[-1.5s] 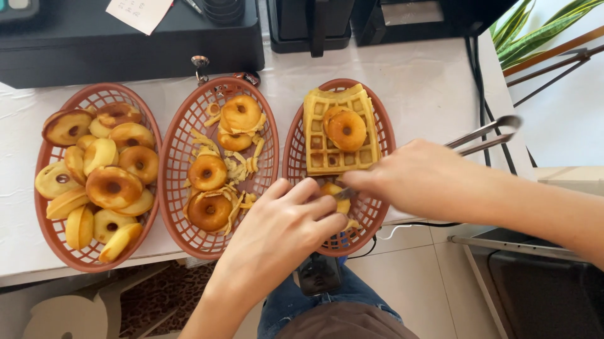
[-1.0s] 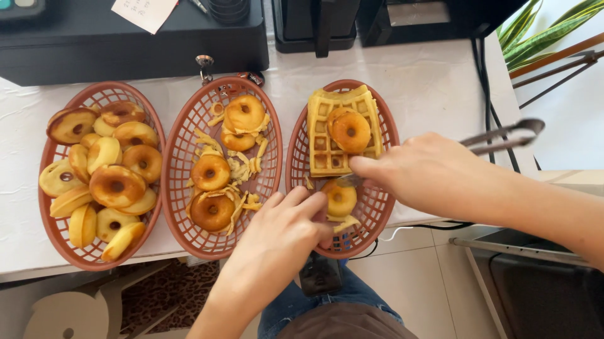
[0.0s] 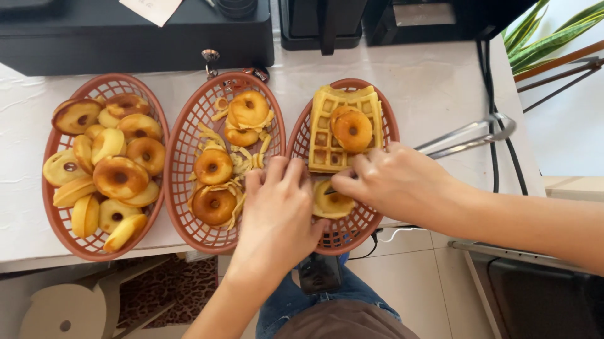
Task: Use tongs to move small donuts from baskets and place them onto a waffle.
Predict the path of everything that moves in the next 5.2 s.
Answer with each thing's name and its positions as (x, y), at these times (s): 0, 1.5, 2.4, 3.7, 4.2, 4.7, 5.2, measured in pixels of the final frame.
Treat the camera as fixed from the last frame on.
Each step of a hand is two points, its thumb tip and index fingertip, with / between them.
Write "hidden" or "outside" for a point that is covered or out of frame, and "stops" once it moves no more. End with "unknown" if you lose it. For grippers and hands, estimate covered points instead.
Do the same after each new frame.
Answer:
metal slotted tongs: (420, 155) (390, 137) (421, 152) (393, 144) (432, 135) (403, 138) (396, 143)
pale yellow mini donut: (332, 201) (329, 203) (342, 199) (349, 203) stops
left hand: (324, 225)/(305, 192) (311, 177)/(308, 199) (318, 194)/(314, 195) (327, 183)/(328, 195) (329, 192)/(338, 195) (323, 191)/(322, 192) (320, 187)/(322, 197)
right hand: (359, 176)/(351, 173) (344, 181)/(341, 184) (360, 184)/(356, 188) (351, 195)/(350, 195) (377, 173)/(373, 173) (352, 177)/(349, 178) (352, 190)/(347, 191)

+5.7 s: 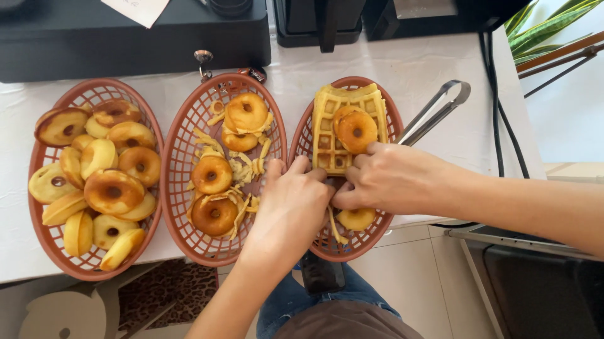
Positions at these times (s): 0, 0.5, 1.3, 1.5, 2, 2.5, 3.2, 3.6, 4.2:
metal slotted tongs: (400, 143) (407, 136) (399, 144) (411, 137) (494, 99) (516, 106) (433, 139) (415, 140) (443, 138)
long thin strip of cooked batter: (334, 227) (334, 227) (332, 212) (332, 207) (357, 128) (246, 132) (242, 144) stops
left hand: (324, 202)/(323, 202) (322, 197)/(321, 198) (318, 192)/(320, 196) (321, 200)/(318, 195) (340, 119)/(335, 111) (234, 139)/(220, 140) (326, 187)/(327, 184) (333, 180)/(325, 187) (307, 188)/(301, 187)
right hand: (359, 188)/(354, 190) (360, 183)/(355, 181) (360, 195)/(356, 192) (363, 190)/(358, 188) (413, 149)/(395, 143) (430, 138)/(447, 130) (379, 180)/(370, 178) (362, 179)/(361, 180) (377, 166)/(367, 169)

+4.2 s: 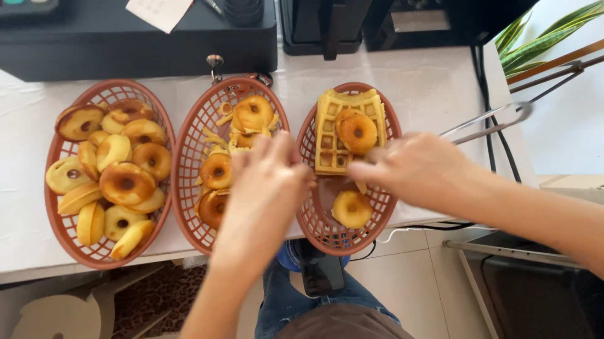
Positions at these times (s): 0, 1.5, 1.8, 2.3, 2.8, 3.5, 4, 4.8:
metal slotted tongs: (439, 142) (404, 146) (455, 182) (405, 170) (428, 150) (473, 92) (319, 162) (252, 136)
pale yellow mini donut: (351, 209) (351, 209) (351, 209) (352, 210) (348, 176) (364, 115) stops
golden mini donut: (216, 171) (216, 171) (216, 171) (216, 171) (216, 171) (216, 171) (201, 173) (176, 177)
left hand: (310, 188)/(304, 187) (404, 261)/(377, 200) (312, 207)/(305, 178) (307, 205)/(291, 172) (304, 206)/(287, 168) (305, 208)/(287, 168) (192, 233)/(181, 213) (201, 251)/(184, 235)
right hand: (377, 168)/(367, 171) (396, 188)/(362, 165) (430, 182)/(473, 198) (381, 187)/(437, 171) (412, 167)/(432, 166) (432, 99)/(461, 118) (293, 192)/(319, 162) (225, 145)/(268, 147)

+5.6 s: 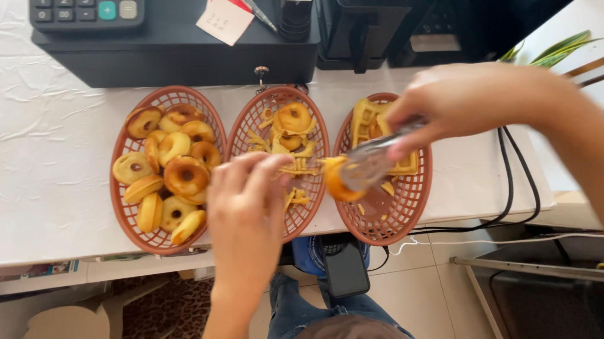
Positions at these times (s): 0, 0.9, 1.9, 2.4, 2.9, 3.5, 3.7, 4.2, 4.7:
metal slotted tongs: (406, 139) (450, 164) (452, 154) (460, 149) (458, 160) (469, 139) (486, 96) (484, 90) (440, 141)
golden mini donut: (343, 179) (401, 181) (401, 181) (401, 181) (398, 186) (414, 180) (423, 111) (411, 115) (411, 115)
left hand: (286, 179)/(287, 158) (361, 183)/(355, 182) (349, 181)/(344, 180) (347, 181)/(343, 178) (361, 201)/(362, 193) (369, 191)/(364, 183) (374, 198)/(372, 186) (367, 191)/(362, 179) (325, 182)/(322, 170)
right hand: (393, 162)/(415, 150) (427, 170)/(415, 163) (429, 164)/(414, 159) (427, 172)/(408, 166) (436, 175)/(453, 166) (459, 159)/(471, 166) (476, 102)/(478, 110) (466, 104)/(482, 109) (422, 158)/(426, 139)

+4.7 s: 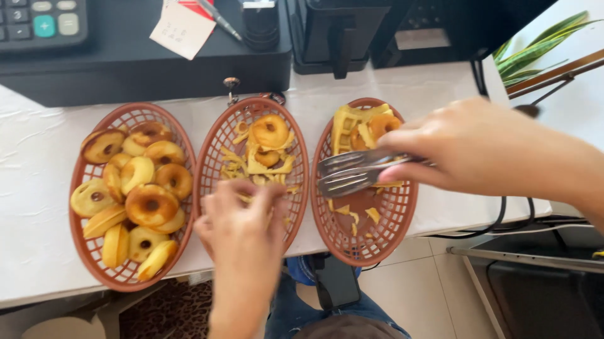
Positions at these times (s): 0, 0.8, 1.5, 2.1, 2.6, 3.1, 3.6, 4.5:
metal slotted tongs: (411, 158) (288, 148) (267, 174) (412, 153) (439, 162) (429, 163) (409, 167) (424, 158)
dark brown mini donut: (238, 224) (238, 224) (231, 225) (355, 206) (359, 218) stops
left hand: (286, 206)/(282, 193) (221, 242)/(209, 206) (216, 252)/(201, 212) (290, 221)/(300, 196) (337, 202)/(335, 194) (326, 198)/(324, 204) (322, 195)/(319, 201) (334, 199)/(324, 210)
right hand: (390, 179)/(396, 154) (268, 168)/(302, 150) (262, 193)/(279, 170) (408, 180)/(424, 171) (415, 204)/(418, 180) (400, 175)/(381, 168) (380, 189)/(377, 187) (385, 188)/(384, 187)

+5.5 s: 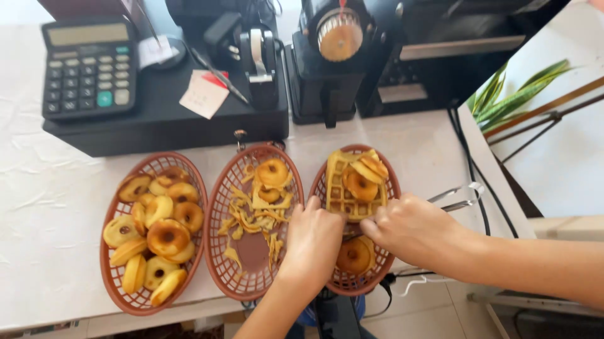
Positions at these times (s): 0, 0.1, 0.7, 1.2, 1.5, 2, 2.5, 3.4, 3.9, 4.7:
metal slotted tongs: (420, 209) (426, 212) (439, 194) (440, 197) (427, 182) (428, 175) (406, 208) (443, 202) (463, 210) (435, 215)
left hand: (336, 224)/(340, 227) (335, 235)/(337, 234) (320, 231)/(326, 222) (327, 237)/(323, 236) (327, 232)/(325, 235) (333, 235)/(329, 234) (335, 243)/(332, 238) (336, 224)/(340, 214) (337, 213)/(339, 210) (326, 229)/(324, 233)
right hand: (388, 228)/(381, 222) (393, 232)/(394, 229) (404, 205)/(402, 212) (408, 212)/(422, 223) (389, 203)/(402, 213) (392, 213)/(402, 213) (390, 218)/(394, 217) (405, 211)/(399, 203) (419, 209)/(419, 200) (388, 221)/(392, 220)

